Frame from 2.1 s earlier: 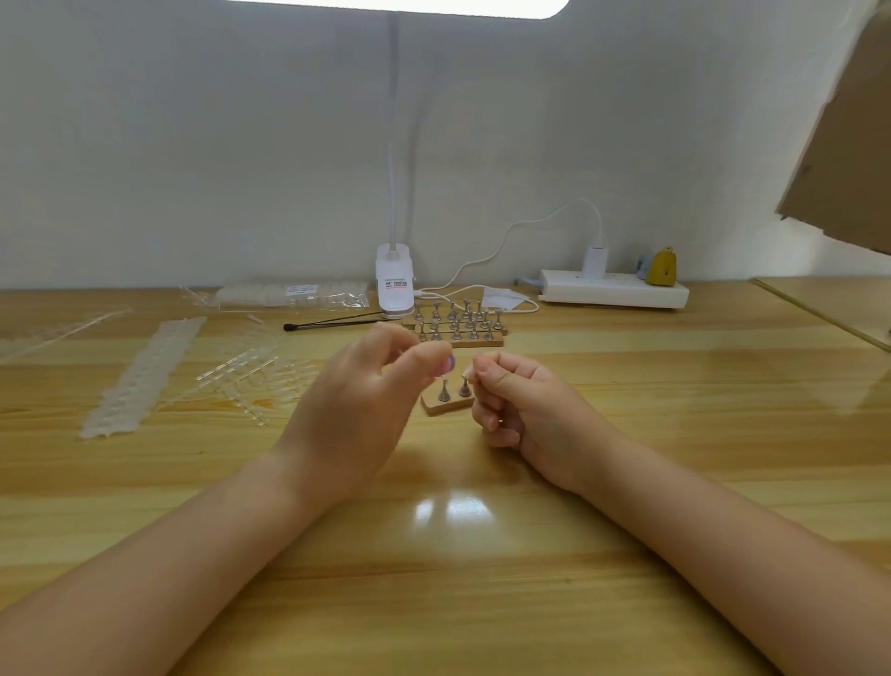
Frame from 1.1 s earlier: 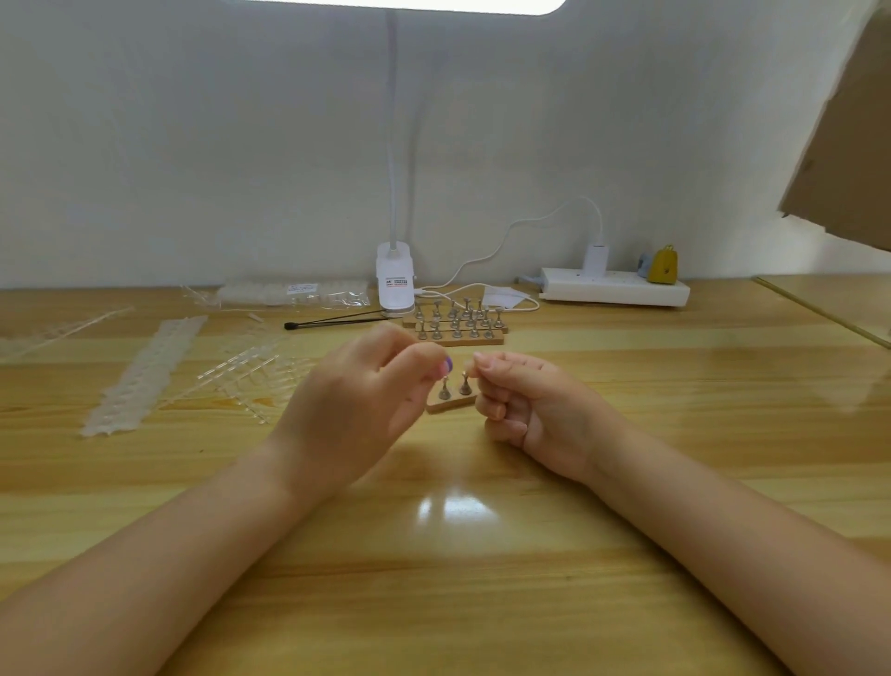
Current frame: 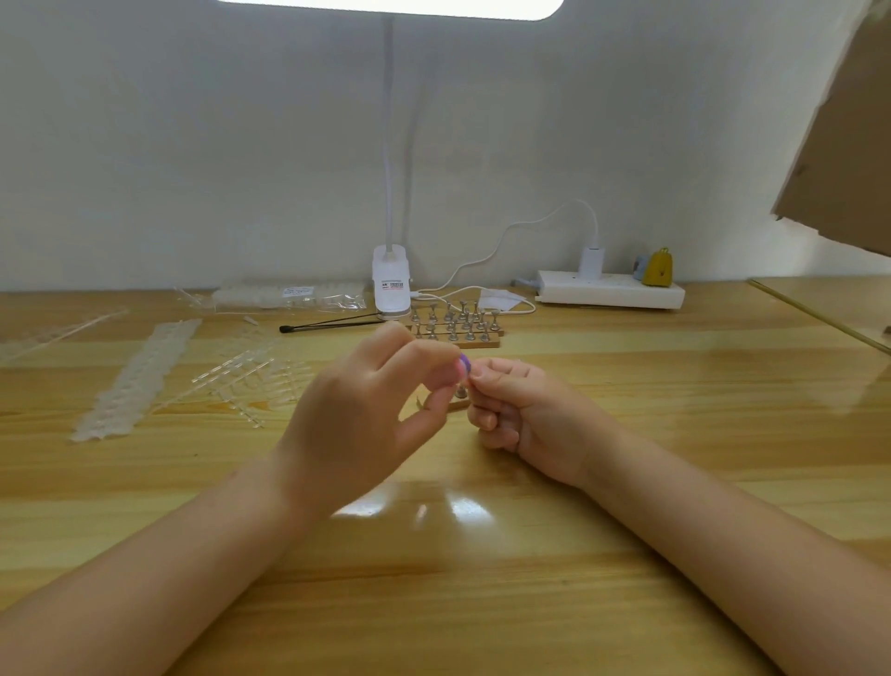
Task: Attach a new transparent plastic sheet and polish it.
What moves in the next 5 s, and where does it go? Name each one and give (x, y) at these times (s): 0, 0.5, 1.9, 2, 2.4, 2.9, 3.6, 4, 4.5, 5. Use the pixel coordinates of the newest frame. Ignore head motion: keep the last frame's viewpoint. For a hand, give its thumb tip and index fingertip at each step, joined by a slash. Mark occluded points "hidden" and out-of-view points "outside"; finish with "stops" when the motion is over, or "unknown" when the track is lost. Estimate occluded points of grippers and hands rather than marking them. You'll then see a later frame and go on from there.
pink and purple nail buffer: (455, 369) (449, 383) (464, 371) (480, 382) (446, 391) (407, 401) stops
clear plastic nail tip: (469, 372) (470, 369) hidden hidden (469, 367) (455, 381) hidden hidden (438, 388) (450, 385)
left hand: (447, 379)/(454, 357) (440, 388)/(457, 362) (445, 375)/(458, 353) (453, 388)/(468, 366) (421, 376)/(414, 360) (466, 394)/(470, 374) (432, 387)/(425, 378) (442, 396)/(435, 388) (440, 389)/(414, 392) (418, 393)/(404, 387)
right hand: (465, 373)/(462, 386) (475, 367)/(469, 373) (467, 371)/(464, 381) (464, 372)/(461, 383) (471, 356)/(460, 375) (454, 369)/(449, 400) (468, 388)/(461, 393) (459, 376)/(459, 391) (434, 387)/(426, 410) (453, 380)/(447, 391)

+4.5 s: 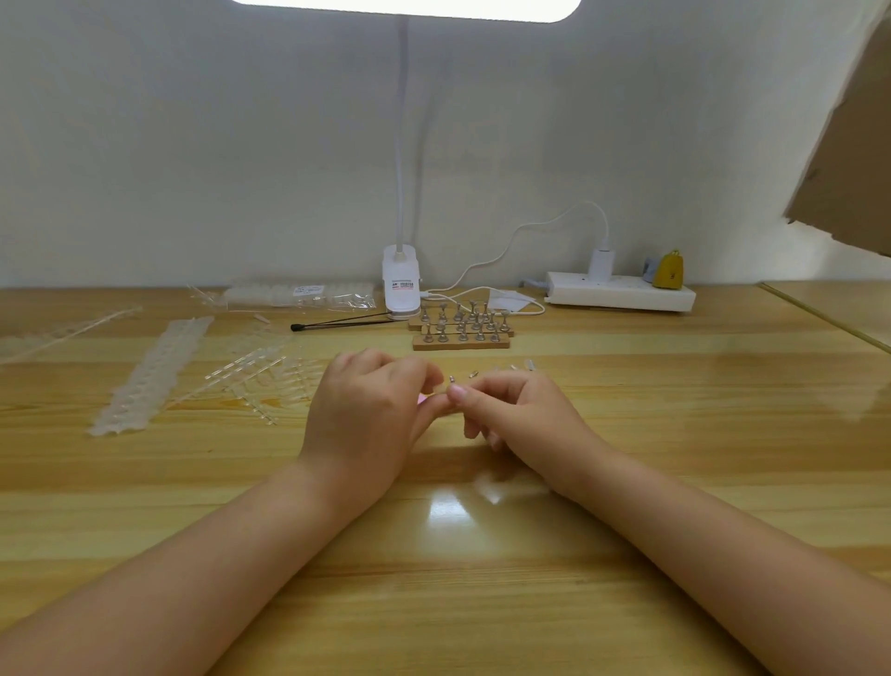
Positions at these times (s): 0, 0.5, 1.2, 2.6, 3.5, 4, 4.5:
pink and purple nail buffer: (422, 399) (413, 404) (470, 378) (448, 364) (446, 375) (491, 387) (441, 361)
clear plastic nail tip: (450, 387) (462, 385) hidden (477, 372) stops
left hand: (452, 389)/(425, 392) (429, 392)/(414, 386) (458, 376)/(473, 350) (438, 375)/(449, 348) (443, 374)/(455, 353) (460, 378)/(490, 369) (423, 373)/(456, 358)
right hand: (446, 387)/(438, 409) (465, 380)/(459, 390) (472, 375)/(465, 383) (478, 376)/(480, 388) (480, 376)/(477, 384) (473, 395)/(473, 395) (476, 379)/(483, 388)

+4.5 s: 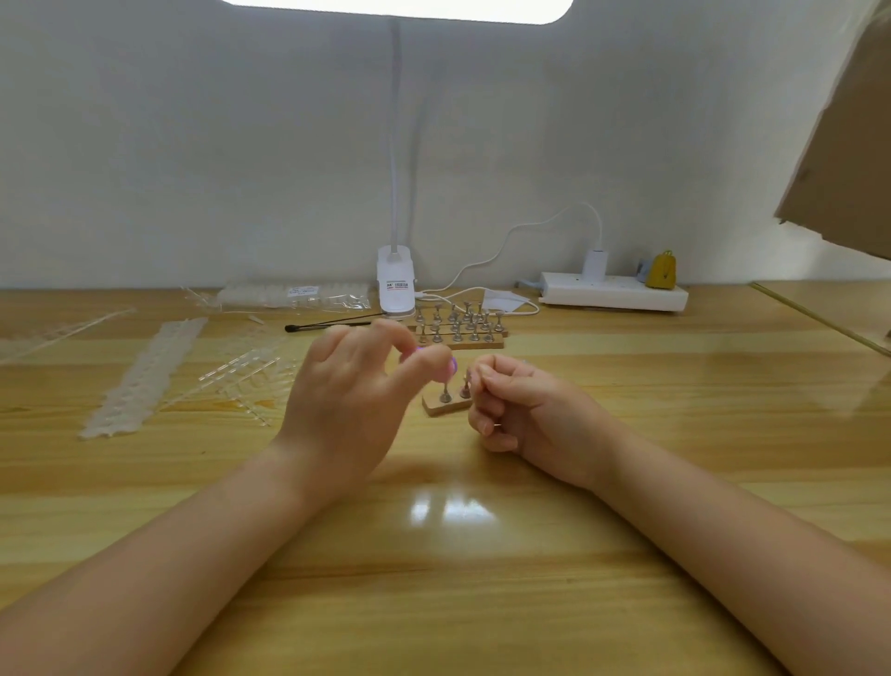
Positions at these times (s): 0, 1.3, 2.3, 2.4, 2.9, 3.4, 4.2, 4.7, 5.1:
pink and purple nail buffer: (434, 361) (486, 405) (399, 401) stops
clear plastic nail tip: (471, 372) hidden (471, 372) (475, 374) (469, 379) (469, 374) (452, 384) (469, 368) (475, 383)
left hand: (417, 374)/(449, 358) (458, 389)/(483, 384) (456, 389)/(461, 368) (433, 386)/(438, 368) (432, 385)/(433, 370) (433, 384)/(435, 370) (451, 391)/(453, 375) (452, 382)/(443, 336) (430, 383)/(437, 341)
right hand: (469, 379)/(477, 388) (467, 389)/(467, 402) (471, 353)/(468, 391) (482, 341)/(476, 378) (463, 379)/(469, 394) (471, 379)/(466, 386) (457, 396)/(449, 391) (463, 382)/(463, 382) (472, 387)/(469, 392)

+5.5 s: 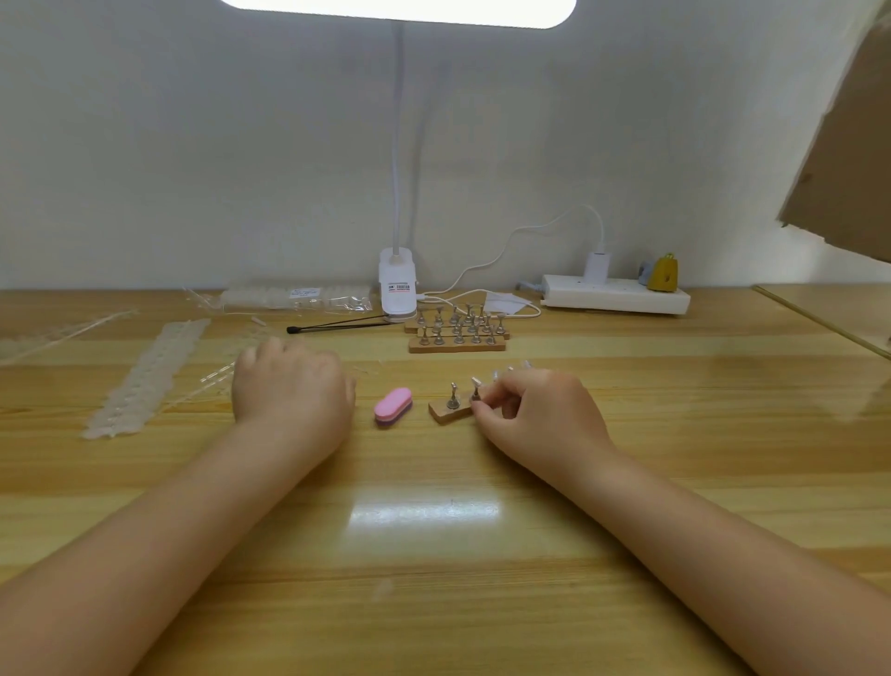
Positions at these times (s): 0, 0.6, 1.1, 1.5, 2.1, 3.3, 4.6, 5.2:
pink and purple nail buffer: (394, 406) (394, 406) (394, 406) (394, 406) (394, 406) hidden (459, 369) (460, 368)
clear plastic nail tip: hidden hidden hidden (459, 371) (478, 379) (448, 397) (470, 379) (471, 380)
clear plastic nail tip strip: hidden hidden (429, 351) (446, 351) (385, 354) hidden hidden hidden
left hand: (348, 364)/(328, 364) (339, 373)/(331, 391) (415, 373)/(420, 370) (438, 393)/(462, 368) (358, 369)/(377, 348) (441, 397)/(440, 406) (446, 382)/(463, 345) (447, 377)/(462, 344)
right hand: (474, 398)/(476, 406) (468, 402)/(468, 409) (463, 368)/(460, 373) (471, 372)/(466, 390) (480, 375)/(474, 383) (450, 402)/(448, 407) (469, 380)/(468, 384) (470, 383)/(465, 385)

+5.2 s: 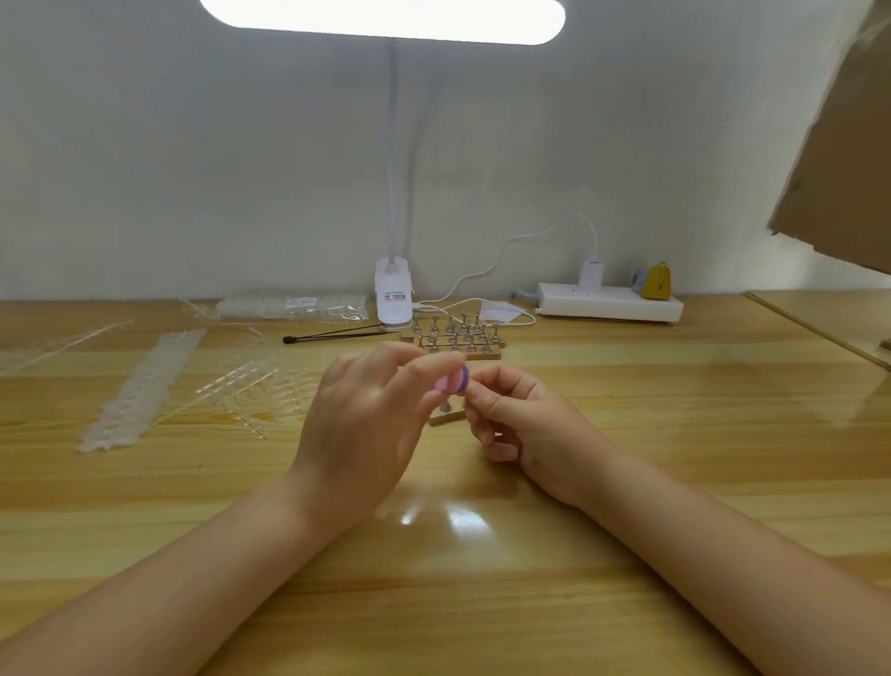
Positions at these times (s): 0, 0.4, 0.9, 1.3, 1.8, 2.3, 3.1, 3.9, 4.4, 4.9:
pink and purple nail buffer: (452, 381) (469, 395) (443, 382) (452, 387) (441, 391) (476, 402) (438, 384) (445, 373) (441, 390) (466, 393)
left hand: (441, 387)/(456, 355) (444, 405)/(473, 385) (415, 394)/(445, 364) (441, 385)/(457, 357) (430, 394)/(451, 369) (444, 396)/(484, 388) (419, 394)/(447, 381) (441, 385)/(448, 351) (432, 391)/(447, 369) (434, 398)/(473, 385)

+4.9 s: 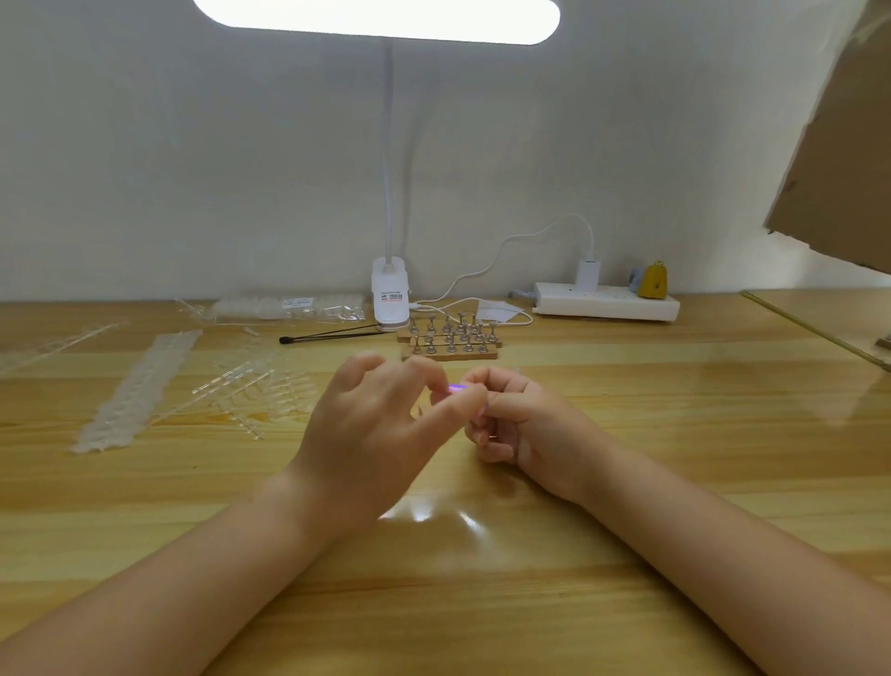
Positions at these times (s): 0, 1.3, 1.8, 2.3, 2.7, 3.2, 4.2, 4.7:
pink and purple nail buffer: (461, 393) (458, 393) (421, 377) (398, 412) (398, 412) (398, 412) (453, 383) (441, 385)
left hand: (429, 398)/(468, 384) (432, 389)/(469, 381) (397, 384)/(433, 367) (442, 390)/(443, 360) (470, 413)/(446, 407) (419, 395)/(381, 380) (439, 386)/(448, 357) (439, 392)/(442, 370)
right hand: (461, 401)/(459, 398) (464, 405)/(462, 406) (463, 401)/(466, 411) (461, 388)/(465, 414) (444, 393)/(441, 419) (452, 397)/(449, 409) (454, 393)/(454, 400) (457, 392)/(458, 406)

